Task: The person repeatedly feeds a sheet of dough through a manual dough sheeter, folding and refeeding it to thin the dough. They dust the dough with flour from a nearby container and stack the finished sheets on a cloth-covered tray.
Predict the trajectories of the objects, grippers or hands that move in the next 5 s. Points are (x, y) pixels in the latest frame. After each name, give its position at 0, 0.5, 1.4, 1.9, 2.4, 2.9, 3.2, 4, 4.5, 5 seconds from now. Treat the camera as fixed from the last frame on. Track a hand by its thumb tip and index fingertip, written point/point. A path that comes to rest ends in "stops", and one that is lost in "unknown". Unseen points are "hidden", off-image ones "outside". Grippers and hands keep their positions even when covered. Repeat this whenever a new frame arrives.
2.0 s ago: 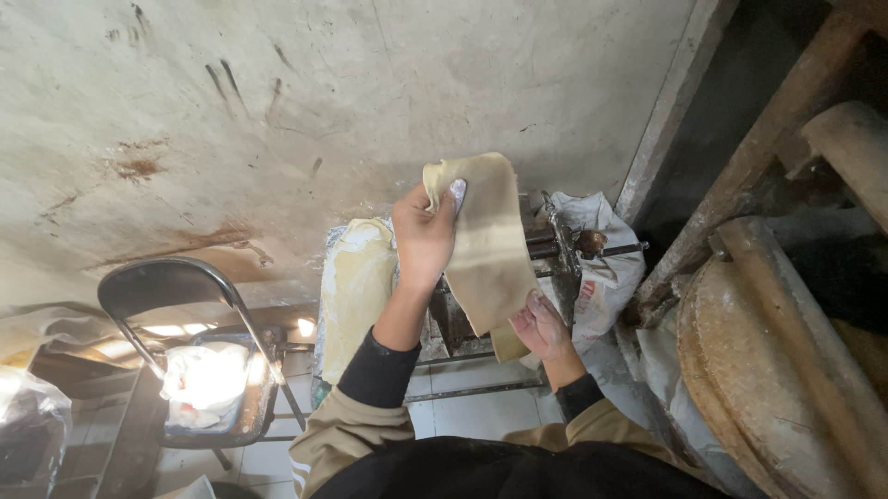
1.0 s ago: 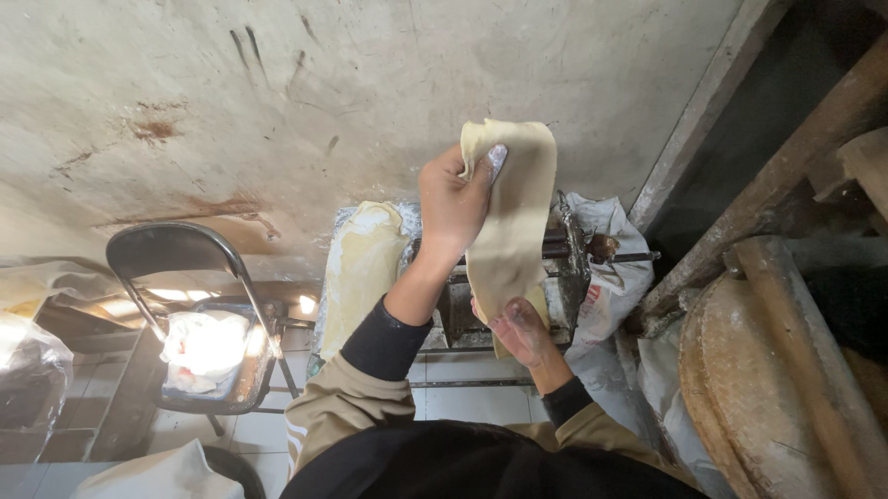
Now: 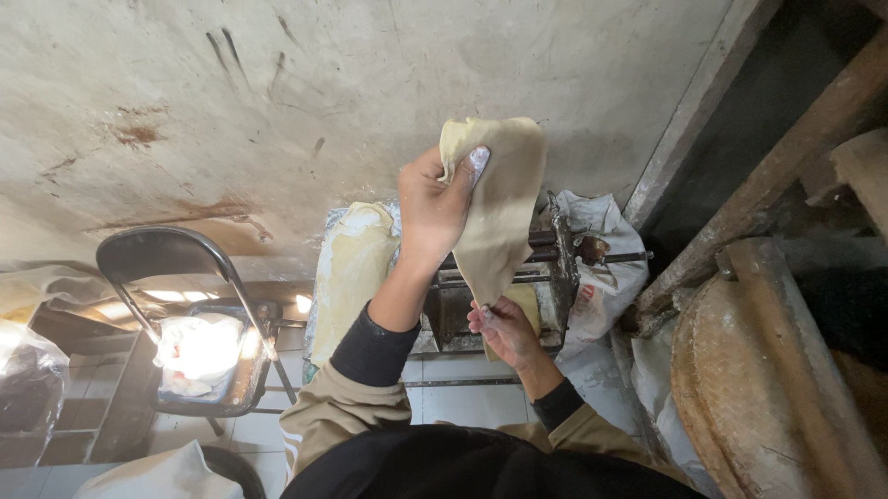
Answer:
long dough sheet: (497, 208) (522, 199) (532, 162) (525, 169) (525, 168) (525, 178) (522, 177) (523, 185) (519, 201) (516, 220)
dough sheeter crank handle: (629, 258) (629, 258) (651, 239) (647, 251) (651, 273) (673, 310) (690, 195) (637, 205) (695, 208) (665, 310)
left hand: (478, 155)/(485, 146) (518, 138)/(524, 129) (523, 129)/(527, 127) (513, 140)/(514, 137) (514, 150)/(517, 145) (514, 157)/(517, 152) (513, 157)/(515, 152) (509, 169)/(508, 154) (509, 181)/(511, 170) (513, 203)/(508, 187)
right hand: (482, 308)/(476, 299) (527, 270)/(529, 272) (644, 234)/(648, 217) (633, 271)/(644, 240) (636, 277)/(640, 271) (657, 307)/(665, 301) (683, 188)/(689, 198) (634, 204)/(637, 206) (687, 184)/(692, 197) (640, 307)/(648, 305)

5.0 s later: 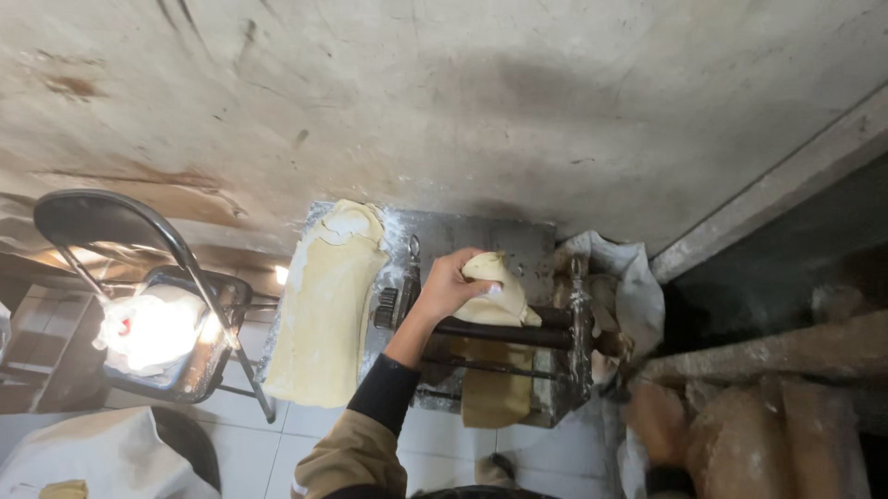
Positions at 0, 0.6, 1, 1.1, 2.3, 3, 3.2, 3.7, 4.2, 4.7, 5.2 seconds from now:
long dough sheet: (495, 294) (501, 299) (481, 301) (483, 302) (478, 336) (474, 390) (469, 393) (423, 453) outside outside outside
dough sheeter crank handle: (652, 409) (661, 277) (672, 442) (700, 442) (699, 285) (697, 427) (695, 309) (608, 393) outside hidden hidden
left hand: (494, 281)/(491, 256) (483, 279)/(496, 268) (453, 323)/(441, 298) (464, 386)/(455, 374) (473, 383)/(471, 379) (473, 425)/(475, 422) (473, 436)/(476, 430) outside/(443, 480) outside outside outside
right hand: (624, 403)/(635, 400) (643, 265)/(651, 273) (644, 437)/(656, 416) (673, 428)/(678, 424) (693, 279)/(701, 293) (677, 424)/(686, 417) (681, 306)/(697, 311) (615, 368)/(624, 360) (359, 479)/outside outside outside

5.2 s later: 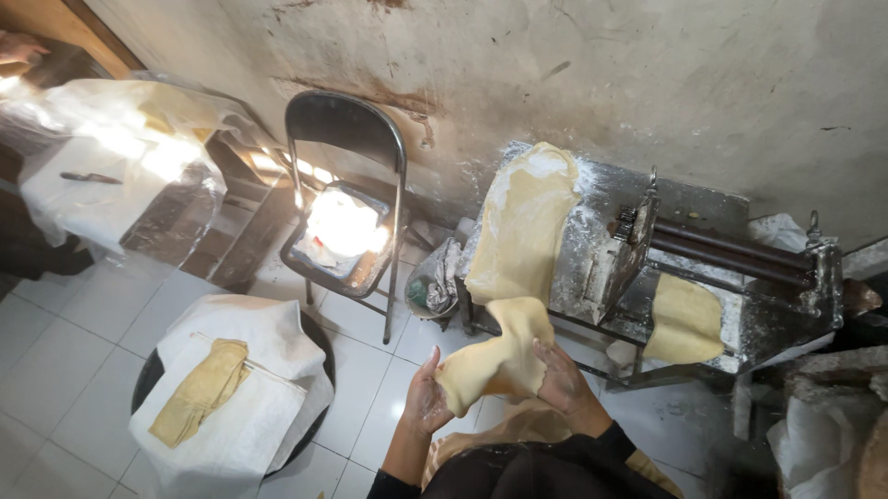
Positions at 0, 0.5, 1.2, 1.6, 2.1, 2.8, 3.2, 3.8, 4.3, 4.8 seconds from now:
long dough sheet: (499, 355) (530, 307) (558, 210) (543, 203) (536, 218) stops
left hand: (433, 349)/(470, 351) (492, 271)/(494, 244) (543, 123)/(542, 109) (438, 236)/(434, 226) (334, 217)/(334, 200) (337, 202)/(338, 204) (337, 187)/(345, 175) (429, 202)/(438, 194) (544, 166)/(546, 145) (479, 255)/(490, 240)
right hand: (538, 340)/(522, 324) (582, 306)/(579, 276) (606, 152)/(613, 142) (512, 176)/(516, 166) (340, 205)/(335, 199) (352, 206)/(349, 207) (363, 206)/(356, 206) (551, 155)/(568, 145) (510, 235)/(532, 221) (567, 176)/(589, 173)

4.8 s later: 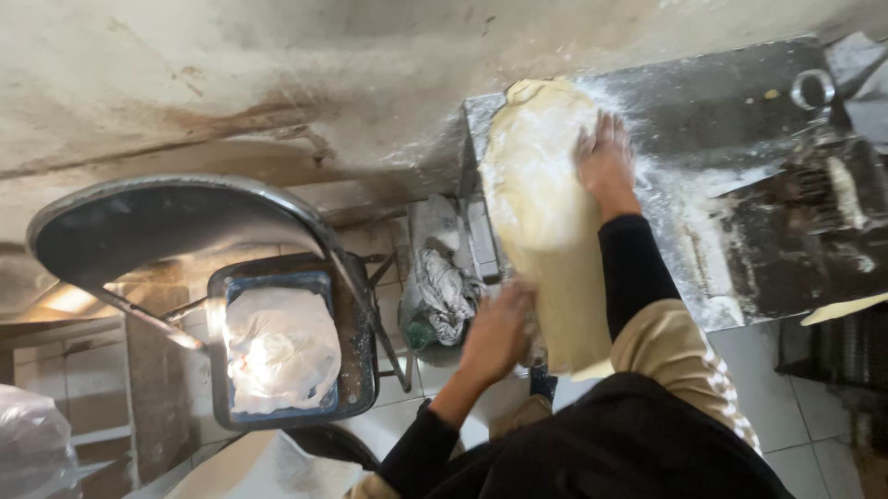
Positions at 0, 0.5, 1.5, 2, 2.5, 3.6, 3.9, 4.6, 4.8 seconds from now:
folded dough sheet: (844, 309) (844, 309) (844, 309) (844, 309) (844, 309) (808, 259) outside outside outside
left hand: (526, 328)/(523, 293) (276, 349)/(269, 330) (285, 349)/(281, 333) (444, 334)/(451, 320) (520, 347)/(529, 332) (860, 408)/(864, 391) outside outside outside
right hand: (579, 131)/(603, 105) (554, 350)/(571, 318) (294, 315)/(284, 323) (557, 304)/(583, 268) (606, 333)/(635, 292) (814, 248)/(828, 237) outside outside outside

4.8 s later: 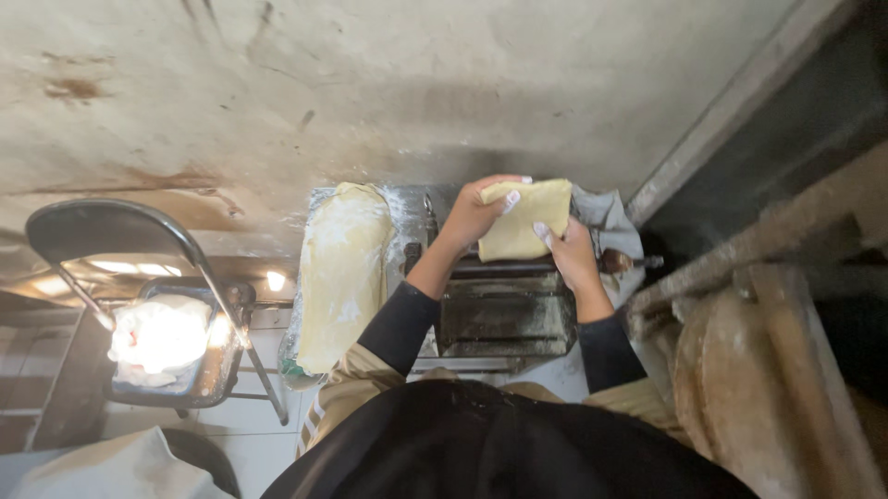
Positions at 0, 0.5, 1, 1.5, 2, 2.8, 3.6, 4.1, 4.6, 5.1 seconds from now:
folded dough sheet: (524, 219) (528, 206) (529, 216) (542, 226) (537, 224) (517, 254) (520, 251) (520, 278) (528, 277) (528, 288)
dough sheeter crank handle: (645, 262) (645, 262) (632, 287) (678, 196) (711, 272) (685, 212) (641, 208) (704, 232) (691, 325) (636, 260)
left hand: (516, 195)/(527, 180) (522, 178)/(528, 169) (523, 188)/(530, 181) (536, 210)/(546, 201) (530, 207)/(539, 196) (509, 328)/(490, 311) (497, 290)/(504, 296) (508, 335)/(504, 331) (513, 344)/(522, 343) (518, 368)/(527, 361)
right hand: (537, 224)/(538, 213) (631, 316)/(625, 292) (619, 285)/(621, 277) (655, 193)/(663, 189) (690, 263)/(698, 275) (664, 211)/(675, 211) (625, 201)/(633, 202) (682, 219)/(684, 225) (674, 332)/(676, 327) (614, 263)/(619, 262)

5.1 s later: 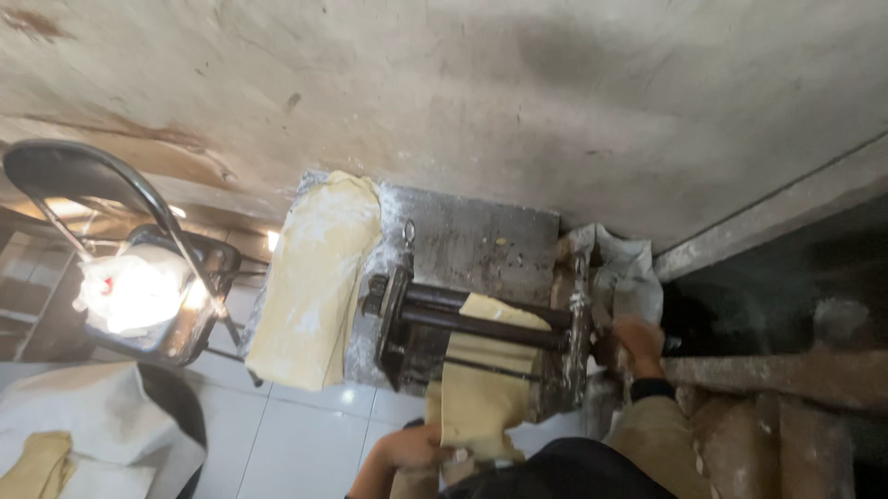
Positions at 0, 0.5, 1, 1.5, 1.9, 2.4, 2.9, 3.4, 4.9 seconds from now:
folded dough sheet: (488, 381) (470, 416) (417, 490) outside outside outside outside outside (437, 442)
dough sheeter crank handle: (638, 337) (727, 375) (619, 412) (733, 361) (636, 353) (626, 434) stops
left hand: (463, 458)/(478, 447) (456, 465)/(481, 439) outside/(480, 485) outside outside/(461, 485) outside outside/(386, 484) (382, 463)/(327, 395) (408, 461)/(404, 449)
right hand: (612, 335)/(619, 333) (698, 354)/(707, 356) (595, 423)/(598, 419) (707, 379)/(714, 368) (621, 354)/(629, 345) (555, 441)/(487, 428) outside/(469, 492) outside (453, 465)/(452, 460)

